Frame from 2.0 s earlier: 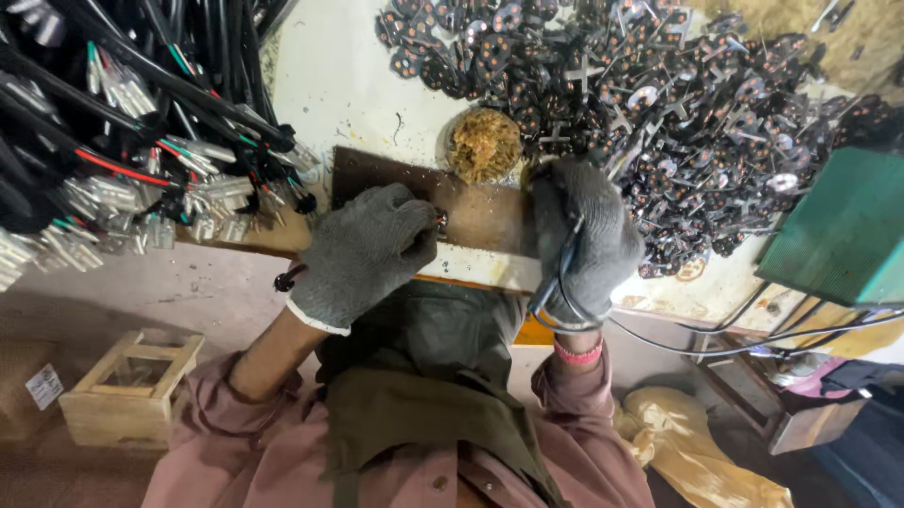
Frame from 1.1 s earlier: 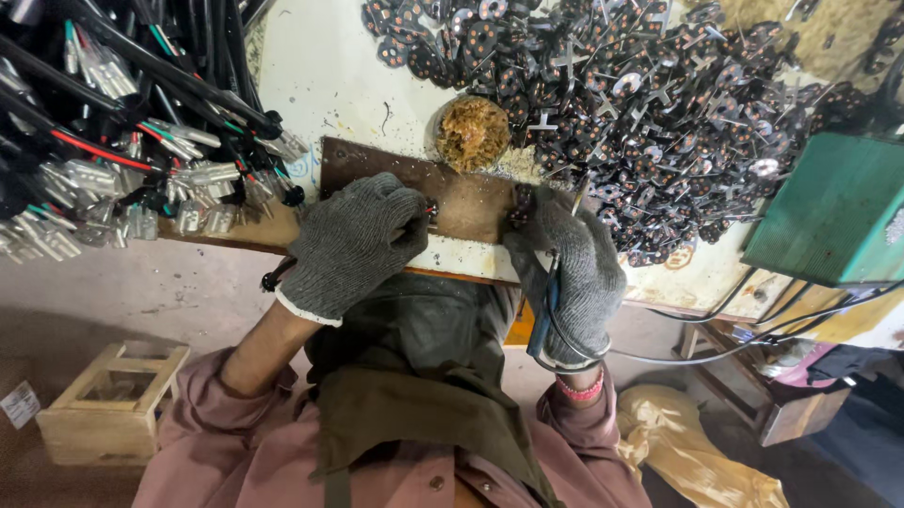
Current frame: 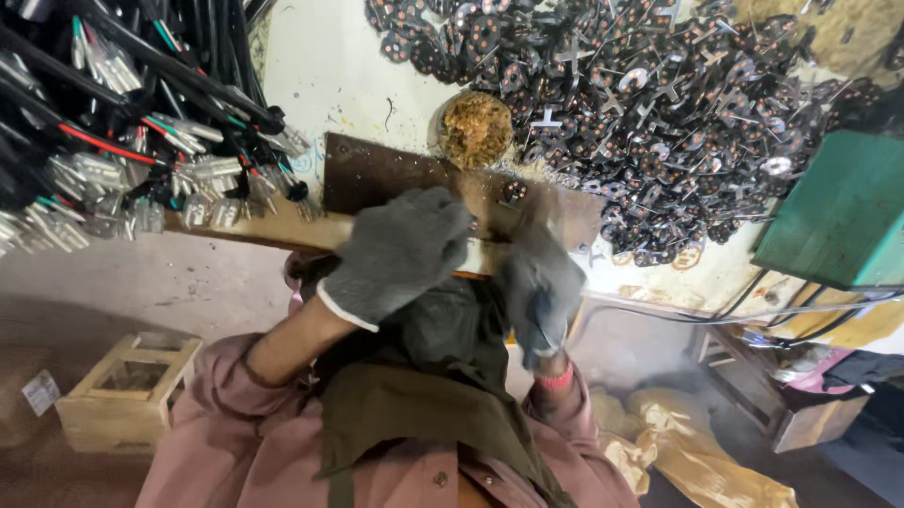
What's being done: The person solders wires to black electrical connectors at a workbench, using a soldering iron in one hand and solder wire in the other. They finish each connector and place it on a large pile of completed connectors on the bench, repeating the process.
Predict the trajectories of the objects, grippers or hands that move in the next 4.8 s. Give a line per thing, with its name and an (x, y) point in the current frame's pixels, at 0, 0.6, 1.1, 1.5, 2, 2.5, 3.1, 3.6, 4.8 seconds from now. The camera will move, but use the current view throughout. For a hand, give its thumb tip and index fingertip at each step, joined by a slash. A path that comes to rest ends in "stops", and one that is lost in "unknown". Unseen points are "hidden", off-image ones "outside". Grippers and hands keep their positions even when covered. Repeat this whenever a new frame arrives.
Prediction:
blue-handled soldering iron: (538, 294) (501, 296) (533, 291) (562, 286) (556, 281) (551, 270) (545, 273) (606, 306) (528, 286)
black cable with colored wires: hidden hidden hidden hidden hidden hidden hidden (487, 276) (391, 268)
left hand: (464, 243)/(457, 221) (418, 251)/(413, 217) (656, 145)/(678, 110) (667, 232)/(683, 180) outside outside outside/(45, 208) (443, 286)/(451, 275) (437, 265)/(438, 246)
right hand: (510, 269)/(521, 248) (486, 276)/(490, 259) (560, 244)/(534, 230) (543, 257)/(527, 250) (546, 234)/(534, 237) (542, 233)/(550, 221) (538, 235)/(545, 222) (552, 247)/(578, 224) (467, 264)/(518, 238)

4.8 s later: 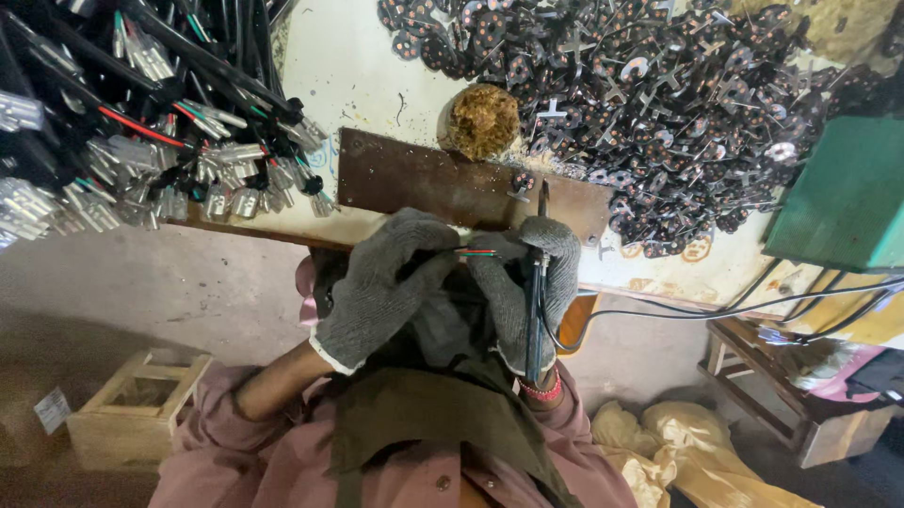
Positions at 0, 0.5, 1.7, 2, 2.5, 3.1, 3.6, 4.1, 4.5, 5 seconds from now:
blue-handled soldering iron: (538, 282) (550, 280) (540, 259) (531, 264) (531, 294) (515, 290) stops
black cable with colored wires: (403, 265) (403, 268) (382, 199) (370, 235) stops
round black connector: (520, 182) (520, 182) (505, 200) (487, 206) (475, 198) stops
left hand: (447, 261)/(448, 241) (451, 260)/(449, 249) (459, 155)/(442, 149) (434, 207)/(424, 203) (464, 218)/(451, 217) (466, 226)/(454, 224) (465, 229)/(456, 224) (465, 235)/(457, 226) (466, 233)/(457, 226) (465, 242)/(456, 230)
right hand: (477, 262)/(527, 234) (485, 279)/(538, 248) (492, 222)/(526, 205) (491, 226)/(517, 210) (502, 286)/(515, 265) (488, 278)/(503, 260) (495, 281)/(507, 260) (499, 278)/(512, 266) (506, 267)/(510, 250) (489, 281)/(502, 263)

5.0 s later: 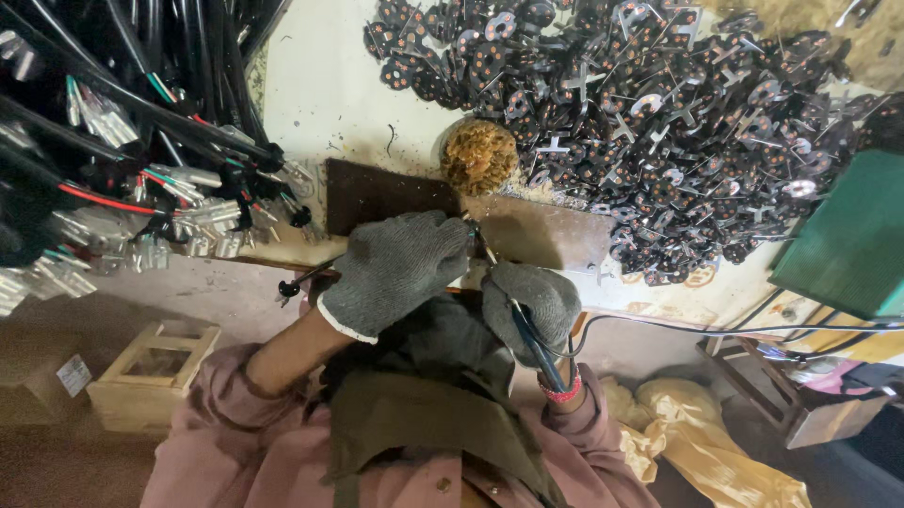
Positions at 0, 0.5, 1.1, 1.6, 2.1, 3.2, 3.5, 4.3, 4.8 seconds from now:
blue-handled soldering iron: (517, 308) (591, 326) (545, 294) (503, 299) (530, 306) (554, 297) (556, 290) (513, 291) (514, 293)
black cable with colored wires: (367, 254) (359, 253) (365, 256) (381, 264) (383, 270) (389, 263) (376, 211) (376, 266) (387, 265)
round black connector: (470, 226) (462, 233) (474, 245) (458, 240) (449, 237) (457, 230) (424, 122) hidden hidden
left hand: (462, 256)/(453, 244) (452, 250)/(454, 242) (462, 257)/(455, 250) (442, 245)/(435, 241) (452, 269)/(459, 254) (459, 259)/(455, 245) (450, 170)/(439, 151) (452, 273)/(461, 253) (463, 247)/(459, 234)
right hand: (486, 296)/(499, 281) (590, 311)/(593, 286) (540, 257)/(544, 247) (513, 269)/(488, 252) (487, 275)/(493, 274) (494, 265)/(538, 255) (516, 254)/(538, 253) (475, 264)/(490, 244) (475, 252)/(497, 234)

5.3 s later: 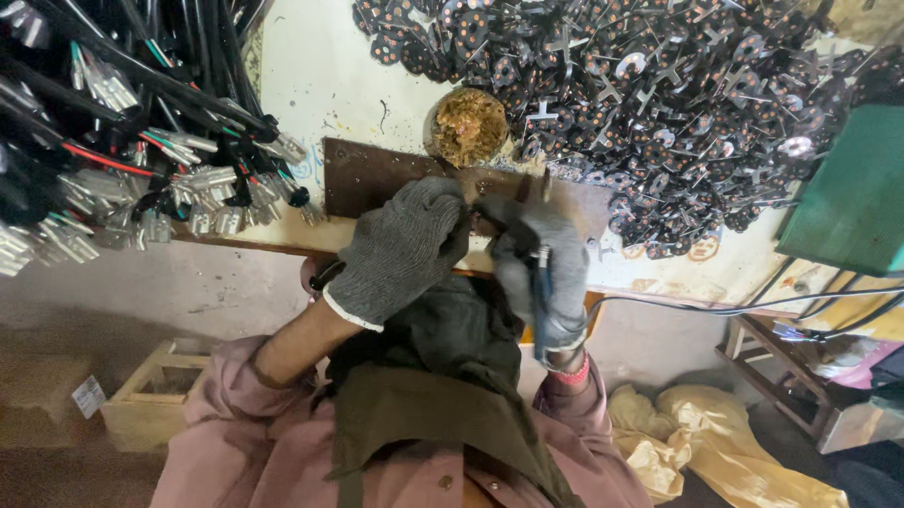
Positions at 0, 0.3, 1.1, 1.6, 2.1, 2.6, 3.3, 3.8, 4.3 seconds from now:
blue-handled soldering iron: (541, 271) (531, 299) (520, 300) (521, 302) (527, 302) (526, 296) (594, 335) (568, 249) (553, 270)
black cable with colored wires: (381, 247) (383, 247) (388, 250) (391, 253) (387, 256) (386, 255) (370, 250) (356, 247) (358, 248)
round black connector: hidden (474, 217) (475, 214) (478, 220) (474, 221) (476, 218) (450, 216) (436, 208) (437, 206)
left hand: (462, 225)/(455, 210) (464, 226)/(456, 213) (466, 229)/(463, 215) (467, 235)/(461, 219) (467, 242)/(462, 228) (466, 234)/(460, 222) (442, 226)/(438, 212) (426, 221)/(416, 213) (428, 215)/(425, 203)
right hand: (501, 252)/(511, 237) (501, 285)/(509, 269) (488, 283)/(504, 268) (494, 289)/(507, 275) (496, 286)/(509, 274) (497, 281)/(513, 268) (565, 286)/(580, 269) (558, 205)/(564, 188) (520, 226)/(550, 213)

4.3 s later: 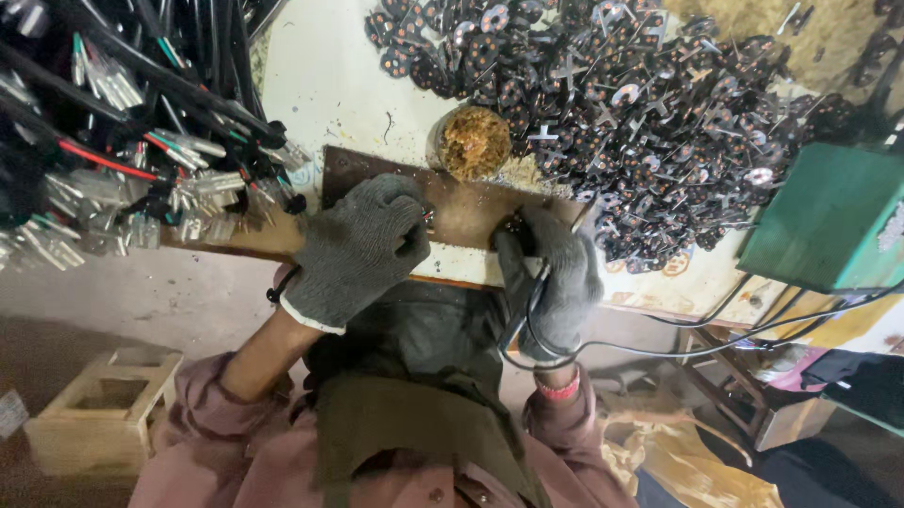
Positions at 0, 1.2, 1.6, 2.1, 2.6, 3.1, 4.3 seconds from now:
blue-handled soldering iron: (540, 282) (543, 298) (547, 278) (573, 244) (552, 265) (600, 297) (528, 308)
black cable with colored wires: (346, 257) (371, 267) (379, 270) hidden hidden hidden hidden
black cable with colored wires: hidden hidden hidden hidden hidden (463, 307) (387, 280)
round black connector: (428, 217) (467, 237) (453, 239) hidden hidden hidden hidden
round black connector: (513, 224) (512, 204) stops
left hand: (418, 226)/(416, 214) (455, 254)/(452, 236) (385, 282)/(392, 248) (530, 346)/(546, 306) outside (416, 339)/(444, 292) (434, 276)/(439, 255)
right hand: (507, 239)/(539, 228) (532, 263)/(534, 252) (520, 245)/(544, 234) (533, 249)/(551, 249) (527, 230)/(542, 224) (553, 253)/(548, 226) (462, 280)/(513, 263)

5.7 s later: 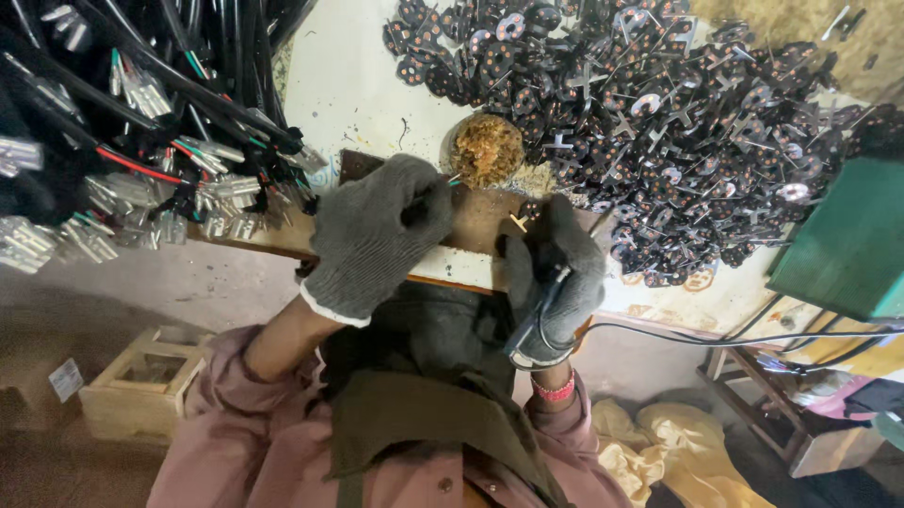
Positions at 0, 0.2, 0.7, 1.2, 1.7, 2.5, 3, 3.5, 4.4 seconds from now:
blue-handled soldering iron: (555, 285) (549, 281) (551, 287) (536, 310) (529, 317) stops
black cable with colored wires: (374, 230) (377, 216) (379, 254) stops
round black connector: (525, 216) (517, 217) (489, 218) stops
left hand: (446, 193)/(434, 188) (462, 179)/(447, 168) (465, 226)/(448, 225) (473, 233)/(462, 230) (479, 249)/(472, 239) (478, 246)/(480, 232) (477, 249)/(481, 228) (479, 258)/(480, 234) (481, 247)/(475, 238)
right hand: (518, 240)/(559, 235) (506, 236)/(547, 231) (495, 261)/(526, 244) (513, 286)/(521, 273) (503, 299)/(514, 285) (498, 300)/(516, 286) (497, 295)/(511, 283) (506, 299)/(518, 285) (508, 297)/(520, 282)

